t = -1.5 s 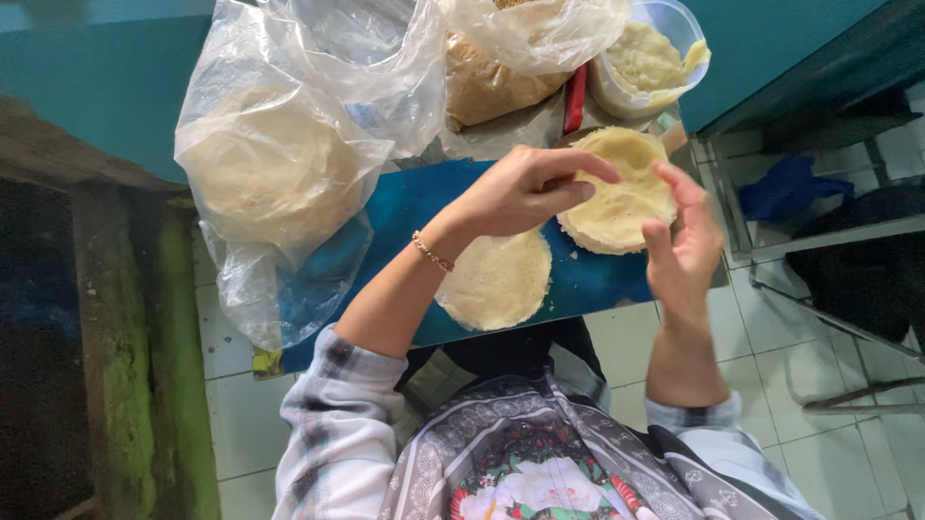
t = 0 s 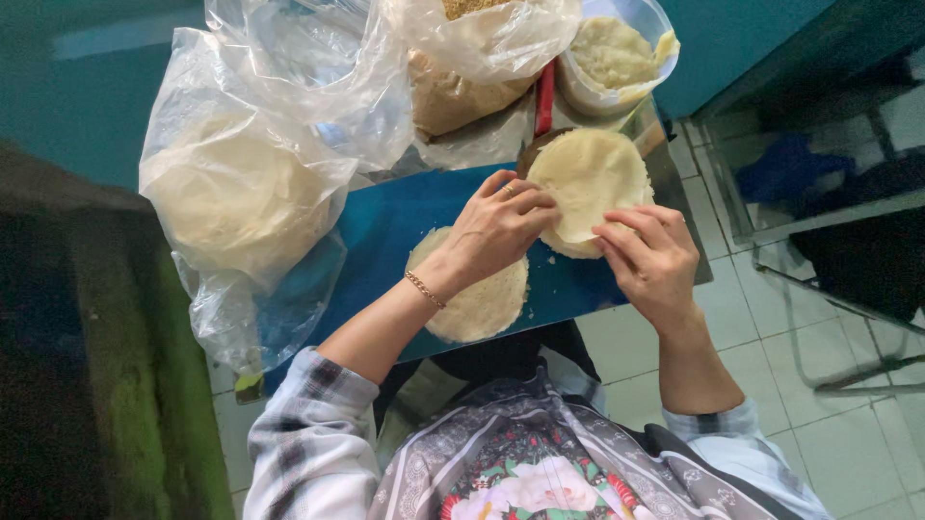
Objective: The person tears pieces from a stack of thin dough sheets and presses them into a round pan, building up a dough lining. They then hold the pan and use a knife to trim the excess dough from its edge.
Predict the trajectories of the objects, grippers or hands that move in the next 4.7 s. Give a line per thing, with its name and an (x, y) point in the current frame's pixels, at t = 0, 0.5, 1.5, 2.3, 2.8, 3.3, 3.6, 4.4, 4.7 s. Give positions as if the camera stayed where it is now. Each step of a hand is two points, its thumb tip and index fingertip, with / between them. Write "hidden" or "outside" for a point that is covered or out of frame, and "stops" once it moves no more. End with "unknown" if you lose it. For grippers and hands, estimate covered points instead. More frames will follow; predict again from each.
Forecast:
thin round dough sheet: (590, 185) (618, 231) (604, 188) (585, 190) stops
thin round dough sheet: hidden hidden hidden hidden hidden hidden hidden (435, 340) (353, 344)
thin layered dough sheet: (471, 289) (471, 289) (471, 289) (463, 271) (452, 277) (461, 301) (465, 300) (489, 292) (458, 277)
left hand: (538, 228)/(553, 222) (607, 170)/(623, 159) (580, 218)/(604, 173) (421, 329)/(425, 322) (459, 312)/(460, 303) (457, 318)/(452, 313) (474, 324)/(464, 321) (409, 298)/(408, 302) (330, 313)/(327, 310)
right hand: (600, 241)/(599, 228) (686, 180)/(687, 183) (588, 265)/(596, 221) (482, 309)/(483, 302) (480, 317)/(475, 301) (499, 294)/(494, 284) (481, 316)/(476, 285) (536, 257)/(530, 261) (491, 247)/(498, 231)

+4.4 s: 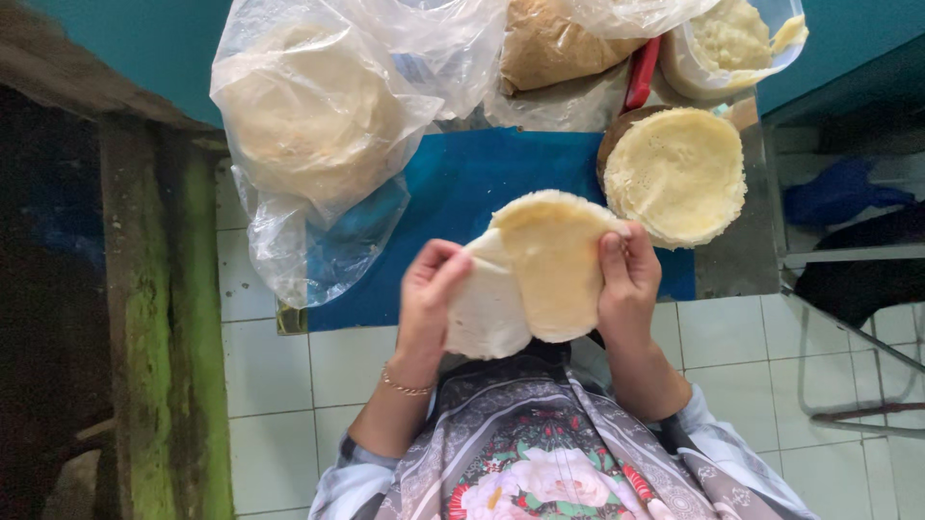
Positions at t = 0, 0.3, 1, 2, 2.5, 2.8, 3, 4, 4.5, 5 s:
thin round dough sheet: (486, 303) (405, 292) (561, 291) (676, 176) stops
thin layered dough sheet: (556, 263) (523, 243) (550, 249) (550, 249) (550, 249) (550, 249) (550, 249) (520, 244) (522, 249) (510, 270)
left hand: (466, 256)/(464, 260) (387, 256)/(384, 253) (507, 275)/(496, 225) (643, 145)/(645, 118) (640, 155)/(648, 123) (631, 223)/(650, 203) (570, 244)/(576, 226) (511, 291)/(513, 285) (512, 293)/(513, 285) (518, 306)/(502, 292)
right hand: (609, 236)/(600, 239) (559, 218)/(568, 204) (606, 260)/(561, 251) (720, 157)/(735, 155) (723, 180)/(742, 170) (720, 182)/(740, 189) (651, 238)/(659, 235) (524, 299)/(531, 281) (533, 284)/(538, 276) (534, 287)/(544, 279)

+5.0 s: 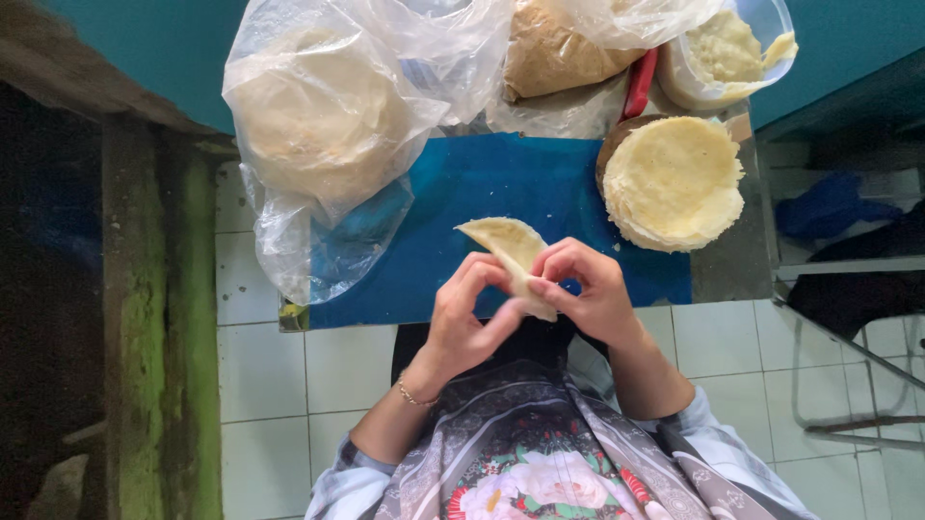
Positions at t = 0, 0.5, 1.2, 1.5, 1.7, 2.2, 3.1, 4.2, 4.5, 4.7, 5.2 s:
thin round dough sheet: hidden hidden hidden hidden hidden hidden (554, 293) (560, 296) (588, 271) (611, 255) (641, 282)
thin layered dough sheet: (515, 260) (515, 248) (546, 257) (552, 263) (551, 265) (543, 272) (530, 292) (529, 294) (518, 277) (503, 259) (491, 246)
left hand: (519, 302)/(504, 288) (520, 287)/(509, 281) (510, 289)/(512, 285) (513, 295)/(509, 293) (516, 292)/(512, 290) (527, 272)/(531, 257) (520, 273)/(523, 261) (509, 296)/(524, 288) (470, 272)/(473, 264) (447, 256)/(448, 245) (490, 260)/(464, 231)
right hand: (534, 286)/(544, 278) (521, 288)/(534, 262) (544, 286)/(561, 256) (563, 268)/(580, 255) (564, 263)/(569, 250) (554, 265)/(560, 254) (562, 270)/(581, 260) (549, 273)/(555, 261) (608, 248)/(612, 246) (656, 234)/(657, 229) (684, 266)/(669, 259)

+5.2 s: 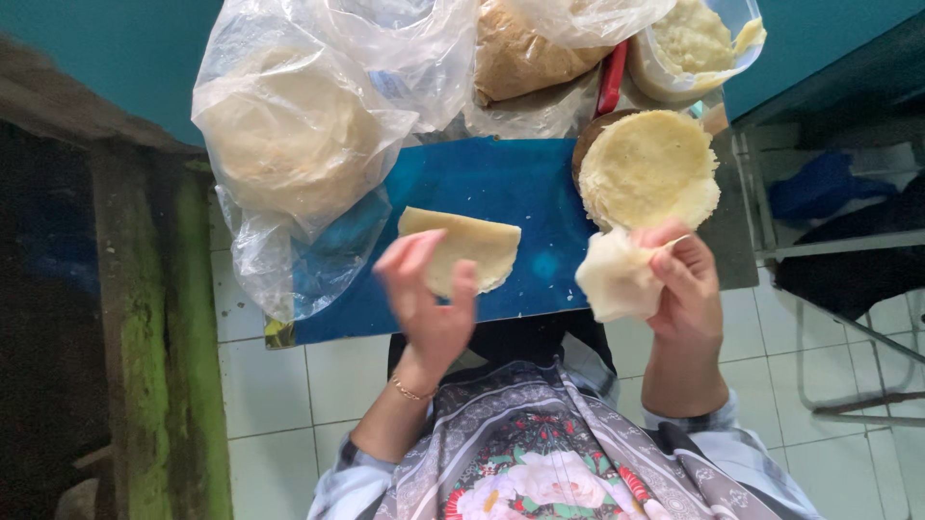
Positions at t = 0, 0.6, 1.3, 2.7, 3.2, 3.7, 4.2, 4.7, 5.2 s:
thin round dough sheet: (622, 274) (574, 308) (658, 159) (650, 178) stops
thin layered dough sheet: (462, 248) (462, 248) (462, 248) (462, 248) (455, 257) (448, 256) (455, 262) (484, 277) (494, 261)
left hand: (469, 262)/(439, 235) (569, 316)/(577, 290) (623, 176)/(633, 174) (572, 252)/(611, 219) (419, 282)/(412, 268) (476, 289)/(457, 270) (502, 298)/(490, 271) (499, 277)/(503, 279) (512, 278)/(510, 272)
right hand: (664, 256)/(650, 250) (603, 303)/(588, 256) (676, 199)/(677, 186) (677, 237)/(675, 227) (497, 296)/(498, 283) (504, 277)/(508, 271) (498, 306)/(510, 282) (511, 318)/(522, 273) (529, 294)/(535, 264)

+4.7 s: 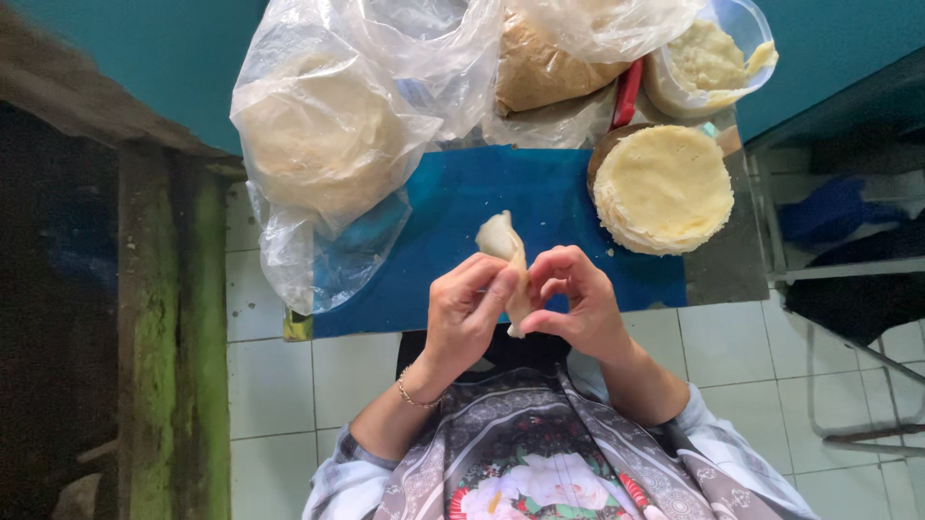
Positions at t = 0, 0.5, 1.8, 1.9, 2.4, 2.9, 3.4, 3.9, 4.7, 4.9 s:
thin round dough sheet: hidden hidden (555, 285) (556, 285) (592, 270) (827, 198) (672, 171) (669, 182) stops
thin layered dough sheet: (509, 266) (516, 257) (501, 293) (496, 295) (468, 276) (429, 280) (429, 281) (430, 280) (548, 289) (565, 298)
left hand: (516, 275)/(520, 278) (528, 278)/(526, 273) (489, 275)/(484, 270) (472, 277)/(469, 274) (420, 265)/(417, 262) (411, 263)/(408, 266) (412, 266)/(411, 268) (414, 268)/(413, 271) (528, 277)/(535, 266) (529, 269)/(538, 259)
right hand: (526, 318)/(537, 274) (545, 294)/(551, 266) (586, 256)/(587, 252) (595, 257)/(595, 253) (661, 228)/(652, 222) (908, 144)/(894, 156) (644, 217)/(650, 201) (635, 247)/(644, 229) (589, 273)/(583, 268) (606, 266)/(600, 268)

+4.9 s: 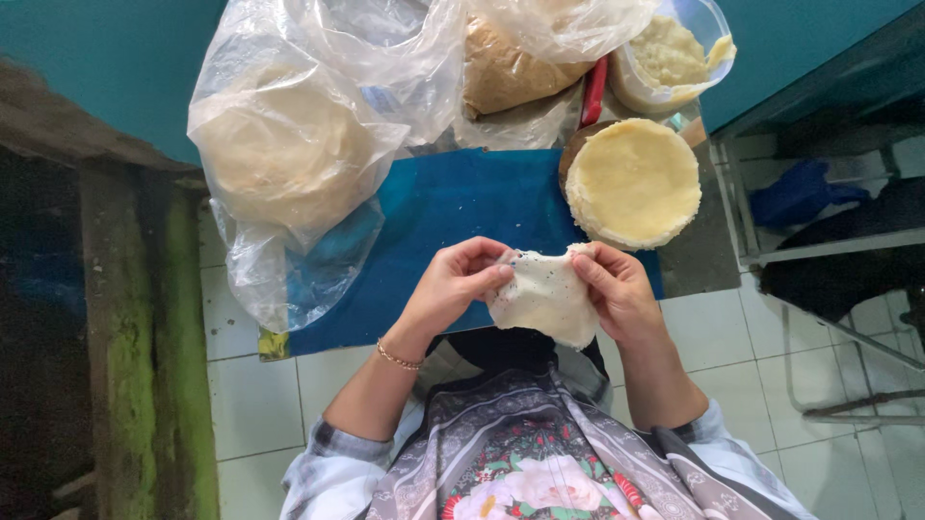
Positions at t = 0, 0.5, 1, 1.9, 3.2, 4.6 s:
thin layered dough sheet: (545, 296) (656, 189) (634, 190) (627, 190) (629, 180) (629, 180)
left hand: (507, 270)/(515, 259) (617, 157)/(615, 146) (570, 218)/(590, 211) (598, 146)/(604, 133) (444, 347)/(441, 323) (578, 133)/(576, 109)
right hand: (583, 262)/(577, 264) (731, 156)/(730, 154) (647, 244)/(639, 230) (672, 158)/(682, 159) (521, 281)/(517, 270) (620, 248)/(683, 175)

